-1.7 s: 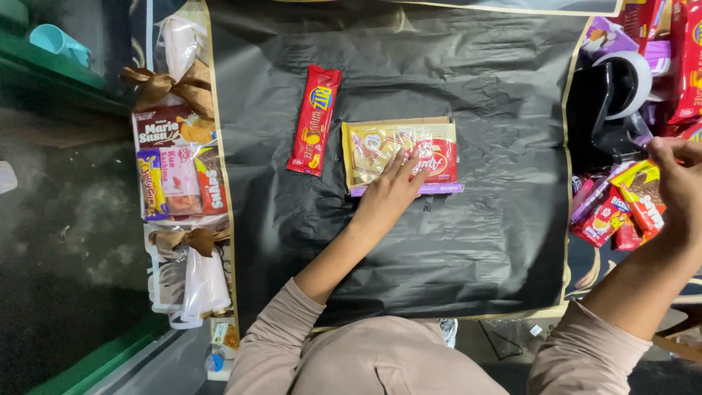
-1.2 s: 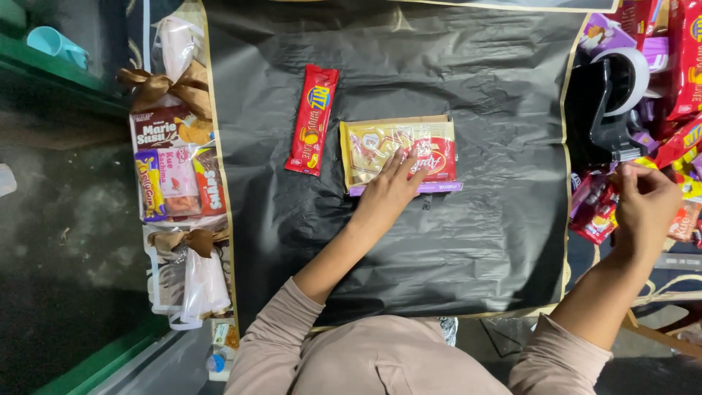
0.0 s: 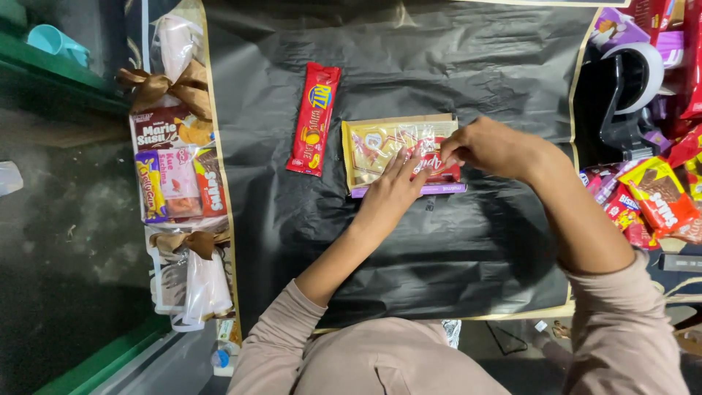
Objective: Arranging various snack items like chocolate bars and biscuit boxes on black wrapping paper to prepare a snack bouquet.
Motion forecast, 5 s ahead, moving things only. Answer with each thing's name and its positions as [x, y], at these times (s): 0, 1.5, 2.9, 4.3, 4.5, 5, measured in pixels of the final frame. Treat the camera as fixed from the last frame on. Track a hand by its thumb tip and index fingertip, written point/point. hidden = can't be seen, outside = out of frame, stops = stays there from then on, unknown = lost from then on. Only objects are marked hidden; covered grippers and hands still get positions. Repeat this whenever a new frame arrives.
left hand: [415, 198]/[426, 171] [416, 178]/[418, 173] [415, 197]/[422, 174] [367, 201]/[365, 186] [366, 200]/[365, 181] [367, 202]/[367, 181]
right hand: [456, 153]/[442, 165] [437, 175]/[435, 181] [442, 169]/[444, 167] [425, 205]/[425, 184] [511, 163]/[510, 164] [646, 132]/[640, 145]

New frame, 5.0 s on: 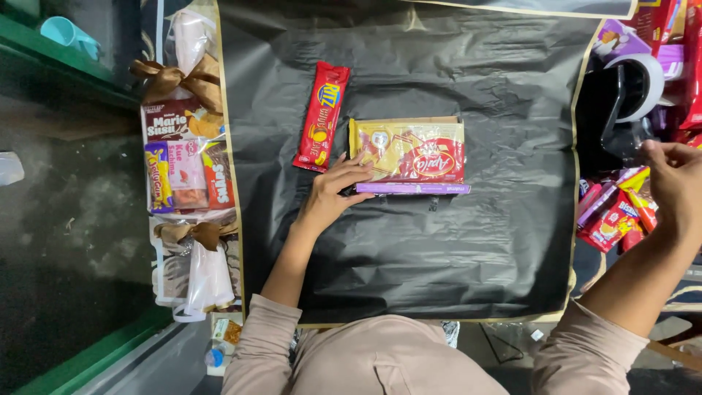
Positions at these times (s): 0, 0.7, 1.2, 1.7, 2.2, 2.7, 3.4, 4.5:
right hand: [647, 137]/[641, 149] [648, 175]/[643, 173] [654, 176]/[643, 179] [398, 171]/[404, 179] [379, 172]/[385, 178] [381, 175]/[382, 175] [386, 178]/[382, 175] [439, 189]/[433, 181]

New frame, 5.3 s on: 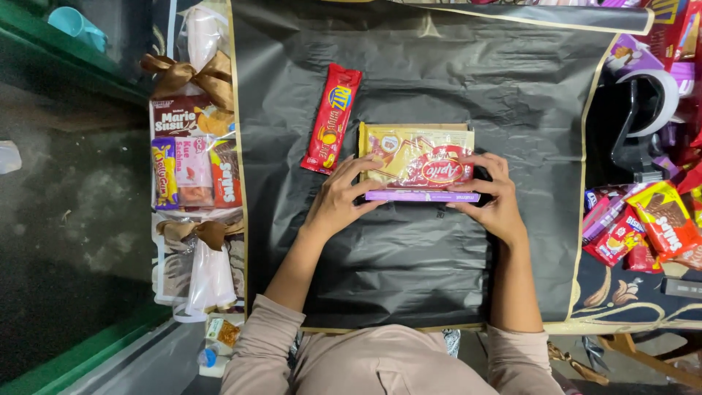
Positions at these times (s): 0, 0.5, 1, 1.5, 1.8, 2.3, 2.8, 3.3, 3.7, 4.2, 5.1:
red Ritz cracker pack: [331, 117] [331, 117] [332, 120] [315, 121] stops
left hand: [384, 202]/[380, 189] [384, 209]/[381, 175] [335, 159]/[322, 135] [338, 160]/[321, 142] [348, 177]/[337, 173] [382, 189]/[378, 206] outside [695, 66]/outside [655, 101]/outside [669, 94]/outside outside
right hand: [446, 205]/[451, 187] [448, 212]/[452, 185] [493, 193]/[458, 176] [494, 190]/[458, 176] [495, 190]/[461, 176] [601, 191]/[560, 177] outside outside outside outside outside

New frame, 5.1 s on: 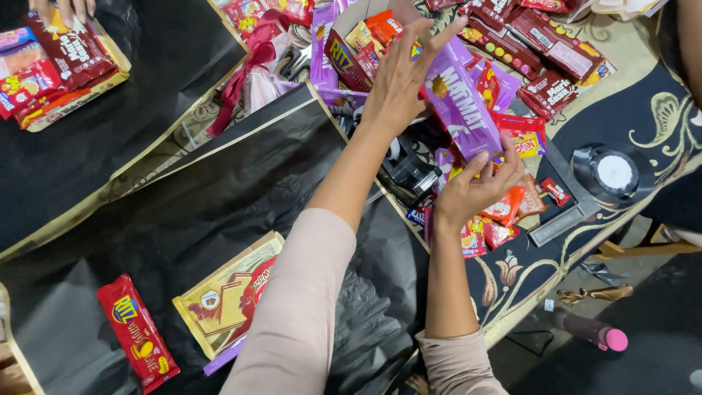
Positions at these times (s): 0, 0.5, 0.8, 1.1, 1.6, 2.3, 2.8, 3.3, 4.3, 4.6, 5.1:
purple Matmat box: [461, 101] [450, 111] [511, 116] [487, 116] [325, 192] [226, 243] [221, 252] [229, 253] [229, 256] [227, 257] [226, 261]
left hand: [427, 91]/[447, 28] [413, 86]/[444, 63] [416, 100]/[423, 39] [414, 44]/[419, 38] [214, 199]/[239, 161] [174, 291]/[154, 278] [167, 296]/[155, 282] [192, 296]/[160, 279] [189, 304]/[174, 302] [183, 303]/[170, 297] [177, 298]/[179, 288]
right hand: [488, 152]/[505, 136] [445, 139]/[488, 125] [494, 146]/[518, 154] [487, 158]/[520, 168] [344, 232]/[377, 190] [251, 230]/[243, 210] [246, 240]/[232, 230] [257, 241]/[244, 232] [233, 251]/[230, 245] [231, 252]/[225, 250] [233, 255]/[226, 251]

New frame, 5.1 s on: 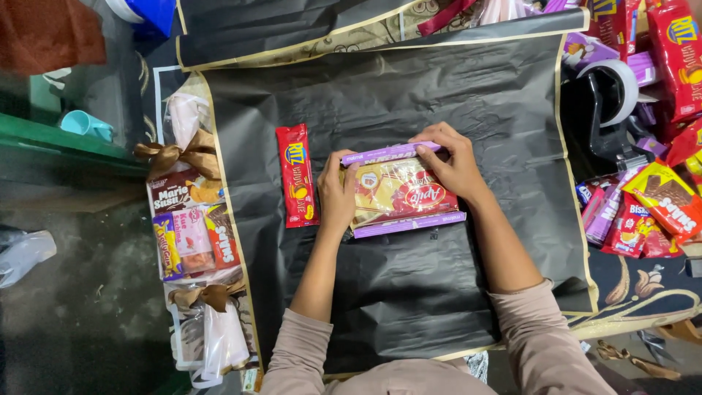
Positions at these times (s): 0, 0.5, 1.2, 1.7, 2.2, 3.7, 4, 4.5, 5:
left hand: [354, 163]/[354, 156] [353, 162]/[354, 158] [352, 163]/[354, 159] [352, 162]/[354, 159] [352, 163]/[355, 159] [406, 169]/[385, 153] [406, 166]/[384, 153] stops
right hand: [417, 147]/[412, 141] [414, 154]/[402, 147] [397, 163]/[391, 146] [413, 151]/[406, 142] [440, 138]/[437, 139] [420, 161]/[432, 148] [421, 162]/[427, 138] [633, 119]/[632, 132] [642, 122]/[633, 133]

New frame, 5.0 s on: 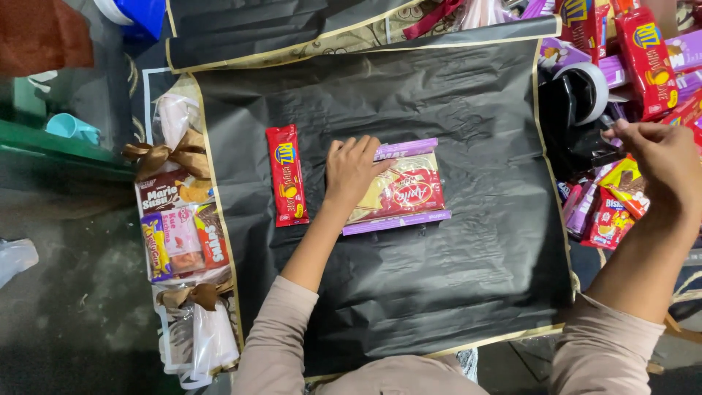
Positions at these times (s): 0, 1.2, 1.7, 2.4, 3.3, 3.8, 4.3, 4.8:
left hand: [396, 160]/[373, 152] [394, 160]/[379, 147] [394, 162]/[381, 148] [393, 164]/[378, 150] [390, 158]/[382, 150] [391, 159]/[383, 148] stops
right hand: [615, 120]/[608, 130] [576, 162]/[560, 165] [409, 113]/[387, 100] [379, 120]/[373, 128] [392, 150]/[383, 149] [392, 139]/[401, 134] [389, 140]/[388, 144] [393, 144]/[386, 147]

